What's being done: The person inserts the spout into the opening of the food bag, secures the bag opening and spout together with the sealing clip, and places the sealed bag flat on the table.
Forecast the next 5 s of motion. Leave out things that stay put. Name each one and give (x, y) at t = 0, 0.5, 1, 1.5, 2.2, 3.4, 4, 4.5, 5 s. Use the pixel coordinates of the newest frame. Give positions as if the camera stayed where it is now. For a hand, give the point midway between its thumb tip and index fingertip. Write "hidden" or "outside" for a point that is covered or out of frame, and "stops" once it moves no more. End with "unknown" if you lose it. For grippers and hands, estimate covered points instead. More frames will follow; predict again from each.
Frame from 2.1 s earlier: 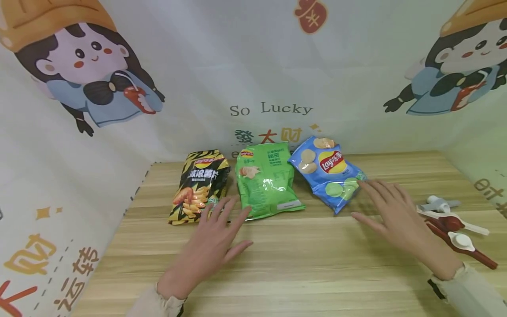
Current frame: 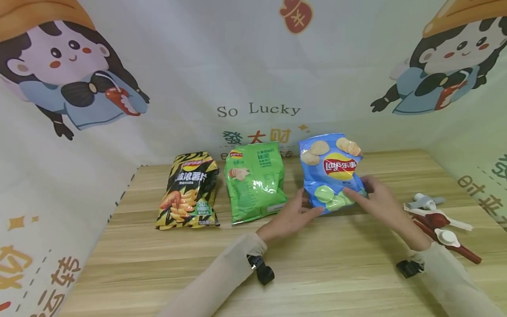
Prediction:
blue Lay's chip bag: (333, 173) (325, 177) (314, 181) (299, 190) (274, 217) (268, 222) (267, 218) stops
dark red sealing clip: (448, 243) (448, 243) (448, 243) (448, 243) (448, 243) (448, 243) (448, 243) (433, 235) (432, 239)
left hand: (308, 193) (295, 198) (284, 204) (270, 216) (245, 240) (245, 235) (289, 235) (315, 238) (323, 248)
right hand: (338, 183) (330, 194) (321, 200) (308, 203) (281, 232) (349, 221) (410, 207) (418, 221) (412, 230)

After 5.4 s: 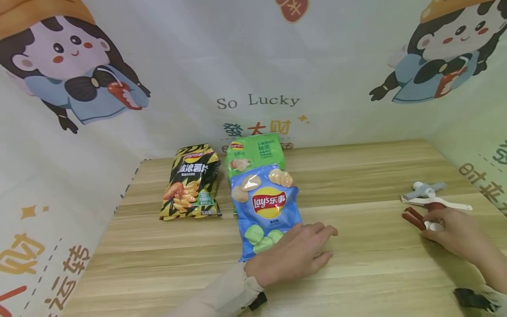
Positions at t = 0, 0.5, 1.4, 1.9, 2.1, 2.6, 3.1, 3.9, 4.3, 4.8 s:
dark red sealing clip: (418, 222) (419, 222) (333, 256) (306, 254) (297, 252) (296, 258) (296, 273) (289, 279) stops
white capped spout: (433, 226) (432, 227) (348, 255) (318, 248) (310, 248) (307, 248) (325, 207) (312, 190) (307, 181) (309, 176)
left hand: (323, 237) (324, 239) (317, 241) (289, 240) (282, 239) (274, 238) (271, 259) (262, 257) (263, 205) (265, 180)
right hand: (403, 222) (403, 224) (322, 251) (302, 245) (295, 243) (296, 242) (312, 204) (303, 187) (299, 180) (299, 176)

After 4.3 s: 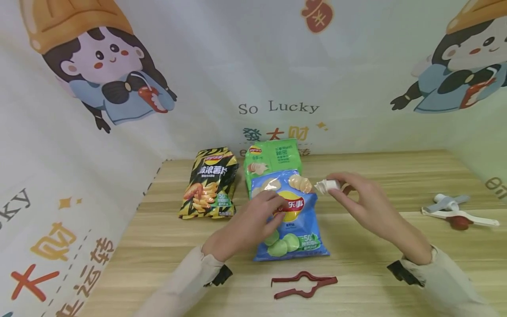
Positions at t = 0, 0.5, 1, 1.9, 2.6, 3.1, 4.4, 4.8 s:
blue Lay's chip bag: (292, 217) (291, 216) (289, 215) (290, 220) (285, 214) (290, 226) (287, 230) (289, 237)
white capped spout: (327, 186) (329, 182) (329, 183) (330, 181) (320, 189) (314, 199) (310, 205) (310, 206)
left hand: (280, 208) (282, 184) (274, 176) (276, 177) (273, 181) (295, 198) (295, 205) (297, 212)
right hand: (317, 185) (317, 181) (316, 182) (319, 179) (311, 185) (303, 195) (298, 202) (298, 202)

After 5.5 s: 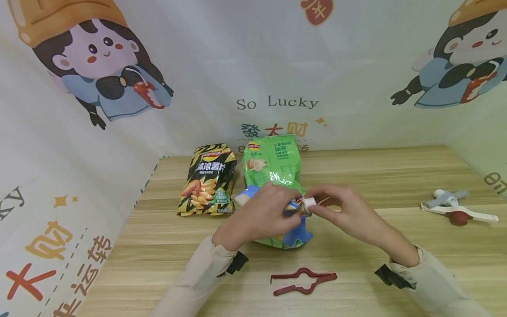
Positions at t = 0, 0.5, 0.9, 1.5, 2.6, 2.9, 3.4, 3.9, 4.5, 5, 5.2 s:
blue Lay's chip bag: (290, 233) (285, 229) (285, 228) (285, 234) (282, 227) (278, 228) (275, 228) (274, 229) (273, 228) (275, 229) (277, 230)
dark red sealing clip: (304, 280) (304, 280) (304, 280) (304, 280) (304, 280) (304, 280) (302, 280) (312, 274) (328, 265) (328, 228) (309, 218)
white capped spout: (309, 204) (308, 202) (308, 200) (310, 203) (299, 195) (292, 195) (291, 196) (288, 194) (286, 194) (288, 193) (291, 194)
left hand: (291, 209) (288, 202) (290, 197) (296, 204) (284, 195) (283, 188) (278, 195) stops
right hand: (297, 202) (295, 199) (297, 197) (299, 198) (311, 256) (305, 272) (297, 273) (310, 274) (321, 268) (321, 236) (306, 226)

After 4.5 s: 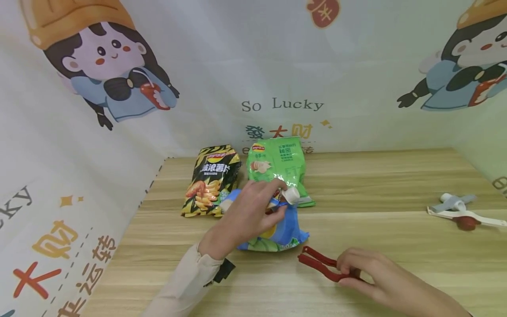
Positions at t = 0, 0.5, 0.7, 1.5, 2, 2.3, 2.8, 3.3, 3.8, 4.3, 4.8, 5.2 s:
blue Lay's chip bag: (277, 230) (279, 231) (282, 232) (284, 237) (281, 238) (281, 238) (281, 241) (279, 241) (271, 236) (268, 234) (268, 233) (269, 238)
dark red sealing clip: (333, 269) (333, 231) (314, 220) (295, 209) (292, 205) (293, 205) (293, 207) (294, 205) (292, 205) (291, 206) (292, 208) (291, 212)
white capped spout: (291, 195) (292, 195) (295, 196) (301, 202) (303, 203) (303, 204) (304, 206) (306, 208) (303, 211) stops
left hand: (278, 196) (279, 195) (281, 198) (285, 202) (286, 199) (289, 196) (290, 196) (284, 189) (275, 196) (259, 195) (266, 183) (271, 184)
right hand: (326, 271) (326, 239) (311, 229) (295, 217) (289, 203) (289, 204) (286, 212) (289, 204) (286, 210) (286, 214) (287, 217) (286, 219)

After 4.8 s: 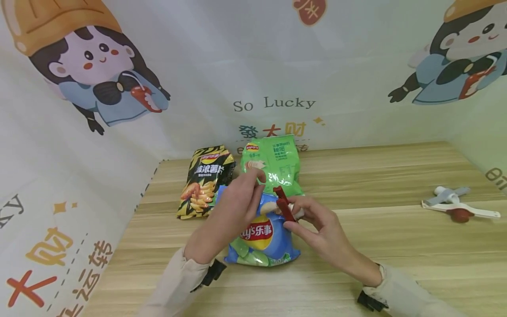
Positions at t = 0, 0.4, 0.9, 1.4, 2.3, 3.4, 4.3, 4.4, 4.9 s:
blue Lay's chip bag: (262, 233) (264, 238) (270, 239) (271, 240) (272, 242) (271, 245) (298, 233) (299, 233) (309, 236)
dark red sealing clip: (285, 207) (283, 211) (287, 209) (288, 212) (289, 213) (291, 214) (327, 209) (328, 209) (335, 213)
white capped spout: (296, 211) (296, 213) (299, 211) (299, 211) (301, 213) (302, 215) (336, 209) (338, 209) (345, 212)
left hand: (259, 183) (263, 184) (275, 188) (279, 200) (279, 200) (281, 199) (253, 196) (256, 201) (275, 221)
right hand: (281, 216) (280, 218) (285, 210) (282, 210) (282, 212) (279, 212) (310, 207) (311, 206) (318, 209)

